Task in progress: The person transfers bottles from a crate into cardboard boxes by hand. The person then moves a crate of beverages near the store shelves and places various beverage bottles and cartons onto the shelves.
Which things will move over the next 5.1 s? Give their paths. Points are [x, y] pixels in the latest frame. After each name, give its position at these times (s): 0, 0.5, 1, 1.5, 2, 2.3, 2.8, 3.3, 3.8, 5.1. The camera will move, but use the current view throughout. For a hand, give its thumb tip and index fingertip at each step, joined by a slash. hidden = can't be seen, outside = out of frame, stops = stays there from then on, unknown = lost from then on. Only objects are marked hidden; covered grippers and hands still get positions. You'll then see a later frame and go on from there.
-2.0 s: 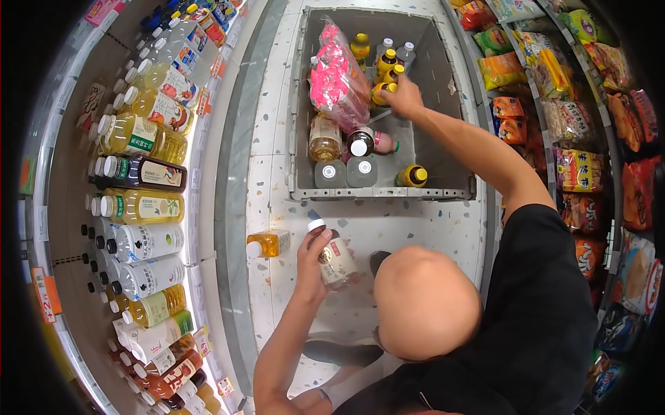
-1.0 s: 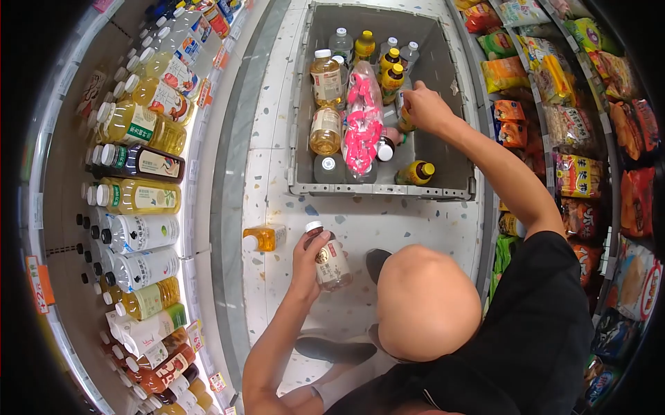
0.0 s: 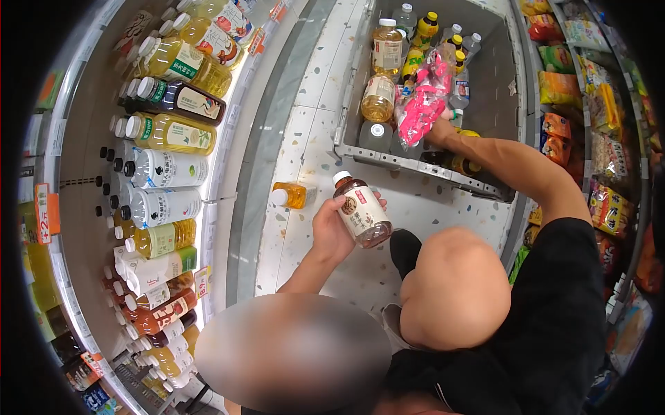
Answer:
dark red drink bottle with cream label: [362, 212] [330, 218] [292, 203] [300, 214] [296, 209] [299, 201] [304, 201] [274, 200] [104, 86] hidden
dark red drink bottle with cream label: [436, 156] [461, 97] [345, 189] [346, 208] [339, 201] [346, 194] [346, 195] [326, 189] hidden hidden
dark red drink bottle with cream label: hidden hidden hidden hidden hidden hidden hidden [429, 34] outside hidden
pink plastic snack bag: [424, 101] [424, 101] [424, 101] [431, 100] [491, 95] [480, 110] [483, 121] stops
left hand: [340, 193]/[367, 188] [289, 191]/[352, 187] [251, 180]/[309, 161] [260, 190]/[323, 176] [263, 184]/[319, 175] [262, 177]/[321, 168] [263, 179]/[324, 167] [234, 178]/[296, 161] [88, 77]/outside unknown
right hand: [420, 135]/[418, 120] [488, 103]/[490, 81] [386, 187]/[384, 149] [457, 74]/[454, 84] [519, 68]/[515, 71] [512, 94]/[513, 88] [417, 39]/[405, 29] [432, 30]/[436, 20] outside unknown

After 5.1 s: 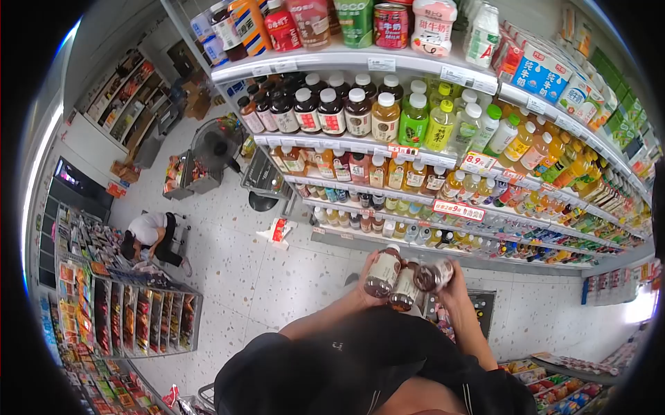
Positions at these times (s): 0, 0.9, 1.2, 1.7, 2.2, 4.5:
dark red drink bottle with cream label: [382, 273] [291, 198] [288, 197] [289, 193] [282, 168] [300, 170]
dark red drink bottle with cream label: [405, 287] [310, 209] [308, 206] [307, 203] [304, 176] hidden
dark red drink bottle with cream label: [433, 275] [365, 84] hidden hidden hidden hidden
left hand: [376, 249]/[402, 259] [289, 180]/[309, 190] [286, 180]/[307, 188] [285, 177]/[308, 185] [276, 151]/[301, 159] [289, 152]/[320, 165]
right hand: [450, 256]/[439, 258] [367, 60]/[373, 63] [369, 76]/[373, 78] [353, 79]/[359, 73] [336, 77]/[342, 69] [332, 88]/[345, 88]

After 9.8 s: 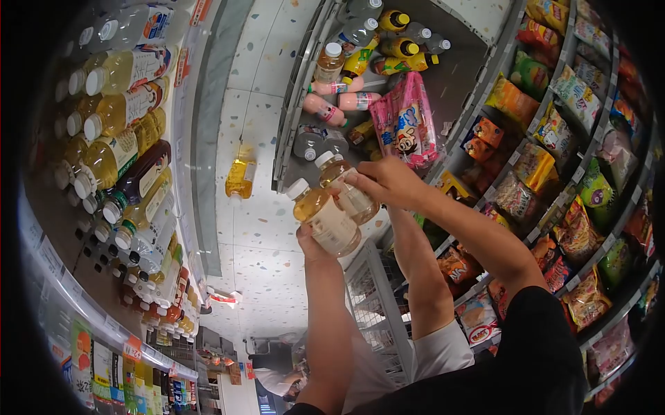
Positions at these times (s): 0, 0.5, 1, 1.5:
golden tea bottle with cream label: [325, 219] [323, 226] outside hidden
golden tea bottle with cream label: [348, 188] [357, 201] outside hidden
golden tea bottle with cream label: [328, 64] [327, 65] [488, 322] hidden
left hand: [301, 226]/[328, 191] [285, 236]/[338, 204] outside/[341, 408] unknown
right hand: [349, 180]/[365, 183] [322, 59]/[333, 46] [490, 312]/[506, 295] unknown

